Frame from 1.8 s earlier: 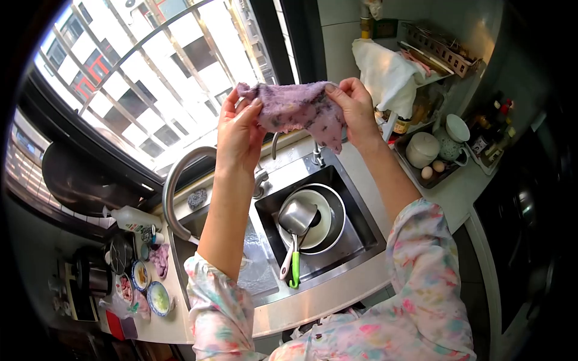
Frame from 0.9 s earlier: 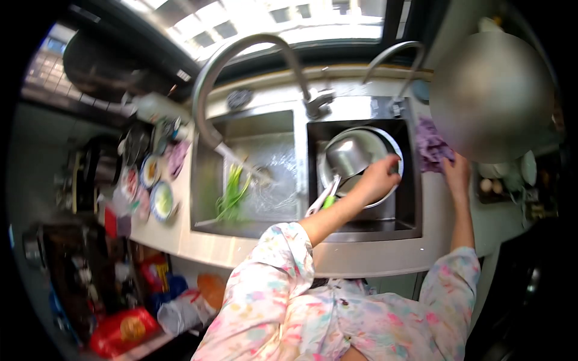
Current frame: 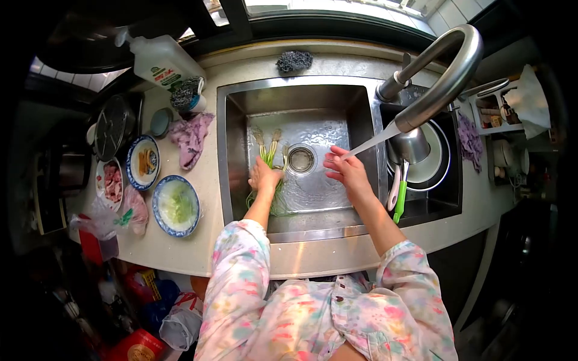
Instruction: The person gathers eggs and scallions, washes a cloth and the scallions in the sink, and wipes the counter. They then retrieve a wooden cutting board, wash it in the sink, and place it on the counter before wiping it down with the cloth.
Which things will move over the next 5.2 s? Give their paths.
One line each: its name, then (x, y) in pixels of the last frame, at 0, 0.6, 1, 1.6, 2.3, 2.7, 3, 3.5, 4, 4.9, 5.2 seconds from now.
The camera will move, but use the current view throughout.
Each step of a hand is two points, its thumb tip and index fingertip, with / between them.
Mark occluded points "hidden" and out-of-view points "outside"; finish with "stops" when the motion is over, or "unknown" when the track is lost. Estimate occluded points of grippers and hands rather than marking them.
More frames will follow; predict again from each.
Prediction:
bunch of scallions: (267, 167) (291, 171) (276, 171) (260, 190) (260, 190) (260, 190) (260, 190) hidden hidden hidden hidden
plastic container with red lid: (98, 245) (98, 245) (98, 245) (98, 245) (87, 230) (80, 231) stops
clear plastic bag of meat: (125, 215) (125, 215) (125, 215) (125, 215) (125, 215) (125, 215) (121, 218) (83, 218) (80, 214) stops
left hand: (278, 175)/(258, 158) (296, 180)/(293, 164) (279, 176)/(260, 164) (176, 240)/(169, 234) (87, 249)/(91, 251) (116, 236)/(99, 224) (103, 225)/(103, 219) (74, 222)/(74, 217) (68, 238)/(66, 234) (57, 282)/(57, 278) (51, 276)/(48, 268)
right hand: (335, 159)/(331, 151) (406, 64)/(403, 59) (399, 75)/(402, 63) (260, 199)/(255, 192) (172, 219)/(173, 215) (171, 225)/(171, 221) (156, 241)/(156, 239) (114, 250)/(115, 248) (98, 249)/(99, 247) (34, 282)/(31, 272) (34, 281)/(28, 273)

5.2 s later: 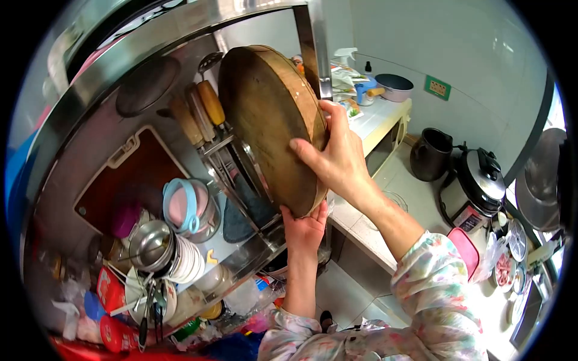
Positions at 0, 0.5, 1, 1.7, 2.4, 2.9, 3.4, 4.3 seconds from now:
round wooden cutting board: (274, 126) (257, 153) (359, 189) (491, 358) hidden hidden (519, 324) hidden
left hand: (280, 202)/(303, 189) (272, 207)/(289, 190) (328, 242)/(337, 227) (489, 351)/(494, 331) unknown
right hand: (299, 142)/(323, 104) (253, 124)/(273, 92) (431, 321)/(464, 270) unknown

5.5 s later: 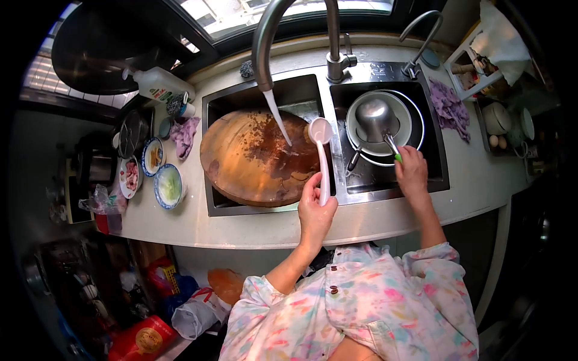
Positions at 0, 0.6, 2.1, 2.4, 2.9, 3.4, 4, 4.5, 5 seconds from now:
pink dish brush: (322, 149) (290, 176) (263, 191) (290, 193) (301, 157) (295, 153) (298, 149) (300, 143) (305, 142)
left hand: (334, 198)/(320, 174) (220, 178)/(214, 171) (235, 194)/(229, 186) (236, 195)/(230, 187) (254, 196)/(249, 188) (283, 260)/(288, 256) (277, 244)/(276, 243) (285, 273)/(290, 261) (305, 273)/(308, 267)
right hand: (393, 162)/(395, 147) (301, 195)/(292, 177) (291, 206)/(267, 193) (312, 208)/(288, 194) (310, 177)/(299, 163) (301, 175)/(290, 160) (301, 171)/(288, 157) (300, 167)/(291, 153) (311, 165)/(300, 156)

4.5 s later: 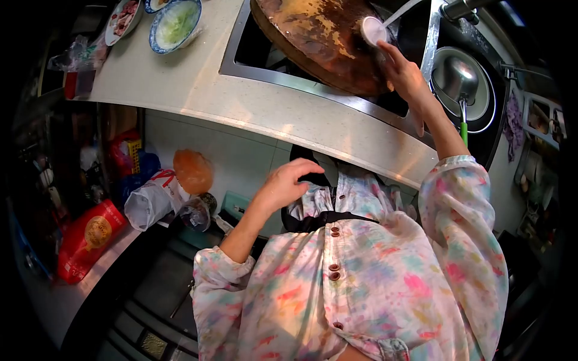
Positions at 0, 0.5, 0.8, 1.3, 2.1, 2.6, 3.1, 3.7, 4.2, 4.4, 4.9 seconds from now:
pink dish brush: (379, 42) (386, 44) (403, 51) stops
left hand: (307, 185)/(321, 170) (330, 193)/(335, 187) (332, 181)/(333, 175) (334, 194)/(337, 190) (274, 198)/(279, 194) (255, 207)/(262, 202) (272, 201)/(275, 197) (268, 200)/(273, 197) (268, 194)/(268, 190) (264, 193)/(263, 189) (265, 194)/(269, 185)
right hand: (385, 63)/(380, 43) (397, 69)/(392, 52) (374, 172)/(377, 166) (357, 205)/(358, 201) (291, 200)/(292, 197) (290, 205)/(293, 204) (293, 205)/(294, 199) (281, 195)/(283, 192) (275, 190)/(274, 189) (270, 191)/(270, 190) (270, 194)/(275, 189)

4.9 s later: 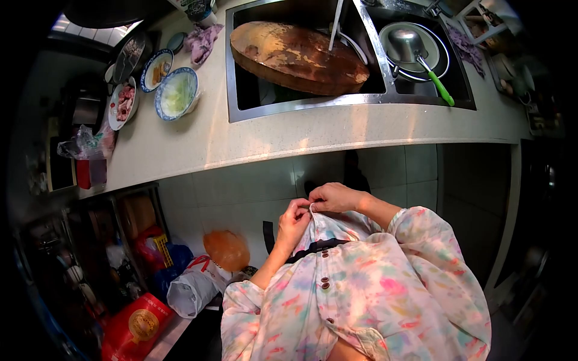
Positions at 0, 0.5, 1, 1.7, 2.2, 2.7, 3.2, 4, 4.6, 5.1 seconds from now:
pink dish brush: (354, 45) (354, 45) (354, 45) (341, 30) (339, 37) (332, 58) (334, 74) (252, 41) (239, 34) (243, 30)
left hand: (309, 214)/(309, 204) (307, 212)/(308, 207) (311, 207)/(309, 206) (291, 63)/(289, 52) (263, 43)/(258, 32) (262, 43)/(255, 30) (253, 35)/(248, 31) (220, 35)/(222, 35) (209, 41)/(215, 41) (225, 38)/(223, 41)
right hand: (313, 209)/(316, 205) (315, 208)/(316, 206) (320, 205)/(317, 202) (345, 41)/(346, 36) (341, 42)/(330, 24) (346, 63)/(327, 52) (356, 76)/(329, 62) (271, 46)/(254, 34) (254, 48)/(246, 29) (257, 37)/(246, 25)

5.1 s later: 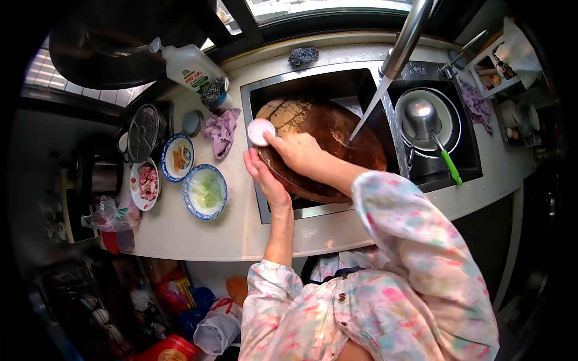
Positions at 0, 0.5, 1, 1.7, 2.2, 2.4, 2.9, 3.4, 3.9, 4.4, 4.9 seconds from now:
pink dish brush: (268, 137) (355, 145) (334, 116) (295, 132) (355, 122) (302, 125) (378, 116) (354, 52) (447, 108) (456, 113) (454, 103)
left hand: (255, 162)/(249, 150) (280, 156)/(259, 140) (280, 158)/(255, 142) (276, 158)/(253, 143) (277, 158)/(257, 140) (276, 158)/(256, 140) (347, 135)/(344, 121) (344, 129)/(341, 124) (360, 123)/(354, 122) (360, 124)/(356, 124) (313, 138)/(306, 129)
right hand: (284, 149)/(272, 134) (366, 157)/(355, 143) (334, 123)/(333, 116) (307, 146)/(297, 129) (350, 129)/(350, 125) (308, 139)/(306, 126) (383, 132)/(379, 118) (372, 78)/(367, 65) (447, 133)/(449, 116) (456, 129)/(457, 118) (397, 36)/(389, 35)

